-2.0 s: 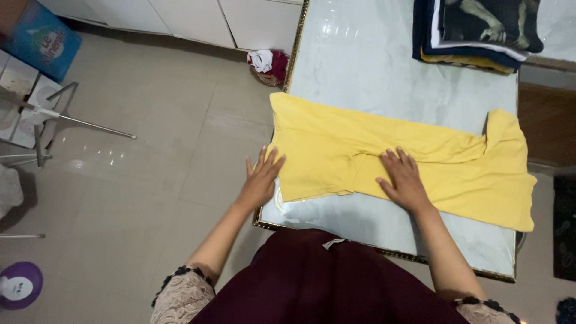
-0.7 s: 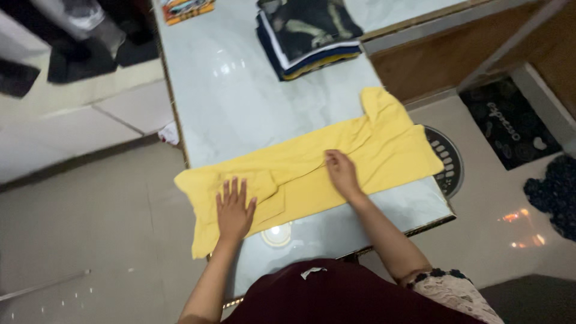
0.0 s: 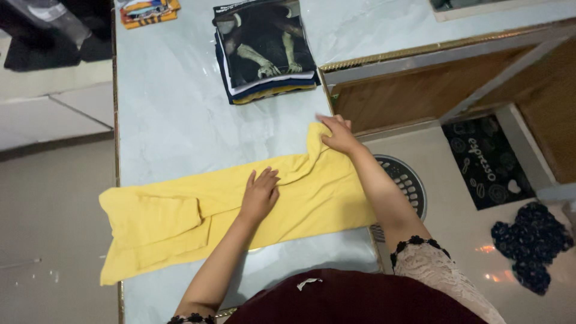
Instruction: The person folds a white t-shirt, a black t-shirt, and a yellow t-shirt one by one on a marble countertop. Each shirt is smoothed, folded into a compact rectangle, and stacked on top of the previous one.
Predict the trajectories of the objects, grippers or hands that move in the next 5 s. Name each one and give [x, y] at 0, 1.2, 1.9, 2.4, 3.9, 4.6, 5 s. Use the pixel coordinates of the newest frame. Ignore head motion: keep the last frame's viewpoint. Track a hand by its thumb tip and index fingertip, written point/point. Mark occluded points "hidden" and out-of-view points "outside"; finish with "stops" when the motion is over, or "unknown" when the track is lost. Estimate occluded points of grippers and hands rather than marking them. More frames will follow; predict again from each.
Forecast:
yellow t-shirt: [248, 209] [249, 211] [251, 205] [246, 205] [219, 215] [210, 217] [214, 206]
left hand: [277, 188]/[279, 179] [279, 209]/[278, 204] [252, 182]/[253, 172] [245, 177]/[242, 168] [258, 201]/[265, 190] [262, 219]/[254, 197] [250, 207]/[233, 189]
right hand: [325, 138]/[319, 120] [354, 147]/[360, 148] [355, 146]/[354, 140] [351, 142]/[355, 138] [289, 189]/[288, 180] [262, 203]/[258, 185] [272, 180]/[270, 159]

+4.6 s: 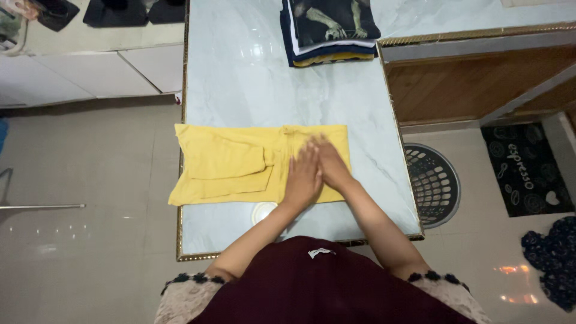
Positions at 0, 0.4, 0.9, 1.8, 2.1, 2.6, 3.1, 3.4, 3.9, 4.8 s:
yellow t-shirt: [263, 164] [266, 156] [260, 172] [212, 152] [195, 158] [225, 158] [237, 151] [237, 151] [235, 150] [228, 152]
left hand: [311, 173]/[306, 151] [300, 161]/[285, 142] [351, 210]/[347, 187] [204, 179]/[201, 176] [160, 191]/[156, 197] [178, 147]/[177, 148] [190, 127]/[187, 128] [189, 123]/[188, 127] [181, 122]/[181, 125] [189, 159]/[188, 167]
right hand: [314, 157]/[311, 140] [323, 138]/[324, 118] [332, 136]/[330, 121] [205, 102]/[204, 96] [154, 124]/[153, 117] [239, 116]/[245, 117] [259, 108]/[264, 113] [253, 102]/[259, 107] [261, 99]/[268, 104] [265, 133]/[275, 144]

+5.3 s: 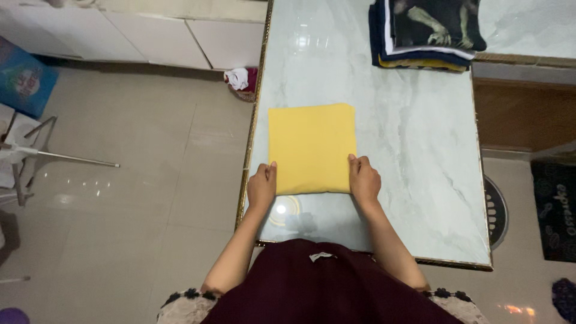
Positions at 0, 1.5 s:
left hand: [274, 165]/[270, 173] [298, 133]/[288, 115]
right hand: [351, 158]/[356, 167] [297, 121]/[306, 101]

